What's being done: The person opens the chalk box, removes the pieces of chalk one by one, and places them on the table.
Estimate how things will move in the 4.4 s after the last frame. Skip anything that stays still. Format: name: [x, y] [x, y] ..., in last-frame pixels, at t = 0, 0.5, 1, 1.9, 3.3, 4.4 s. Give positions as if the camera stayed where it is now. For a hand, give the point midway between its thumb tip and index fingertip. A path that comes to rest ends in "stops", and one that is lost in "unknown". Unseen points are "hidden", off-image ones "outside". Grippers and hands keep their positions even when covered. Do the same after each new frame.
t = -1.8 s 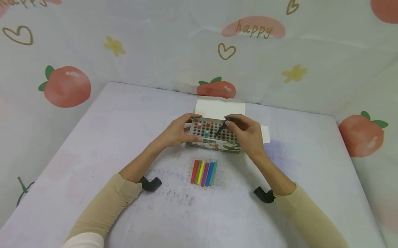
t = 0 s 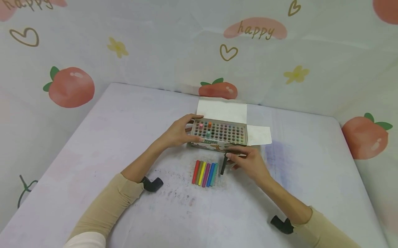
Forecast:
black chalk stick: [224, 165] [222, 171] [219, 174] stops
right hand: [225, 153] [222, 160] [221, 164] [221, 164] [216, 133] [207, 136]

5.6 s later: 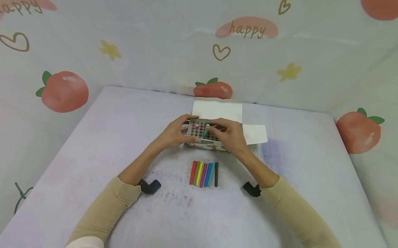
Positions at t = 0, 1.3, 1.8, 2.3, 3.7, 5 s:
light teal chalk stick: [206, 131] [217, 141] [221, 149] [225, 156] [221, 176] [220, 176]
right hand: [205, 127] [218, 131] [222, 139] [225, 147] [223, 165] [221, 141]

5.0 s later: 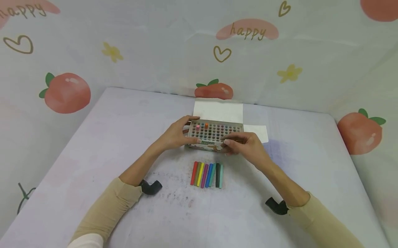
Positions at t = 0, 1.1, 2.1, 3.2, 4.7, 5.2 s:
orange chalk stick: [206, 127] [206, 127] [207, 127] [209, 122] [231, 142] [230, 152]
right hand: [222, 142] [209, 123] [203, 127] [207, 118] [231, 132] [231, 142]

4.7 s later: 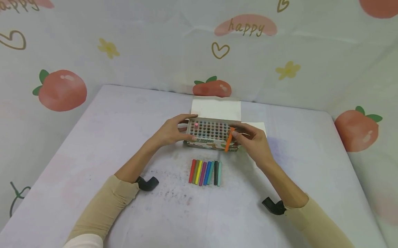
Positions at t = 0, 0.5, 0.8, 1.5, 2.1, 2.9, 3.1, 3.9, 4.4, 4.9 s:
orange chalk stick: [229, 139] [229, 149] [228, 155] [228, 167] [226, 171] stops
right hand: [229, 130] [229, 139] [227, 145] [225, 157] [224, 163] [226, 165] [226, 164] [226, 148] [218, 137] [208, 127]

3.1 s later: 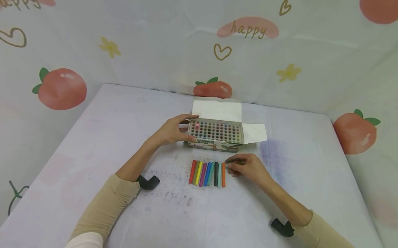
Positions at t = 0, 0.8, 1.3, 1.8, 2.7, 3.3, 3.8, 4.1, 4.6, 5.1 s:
pink chalk stick: [197, 126] [197, 126] [197, 126] [197, 126] [197, 126] [198, 127] [198, 127] [198, 126] [200, 123] [205, 122]
right hand: [226, 165] [226, 149] [219, 138] [209, 128] [198, 124] [194, 128] [195, 127] [196, 125] [198, 119] [203, 116]

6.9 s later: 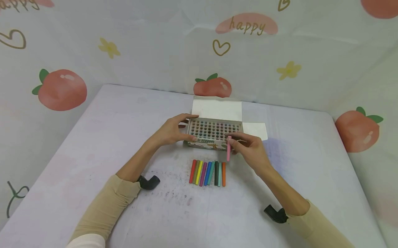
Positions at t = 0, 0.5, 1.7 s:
pink chalk stick: [229, 148] [232, 157] [232, 171]
right hand: [226, 138] [229, 148] [229, 161]

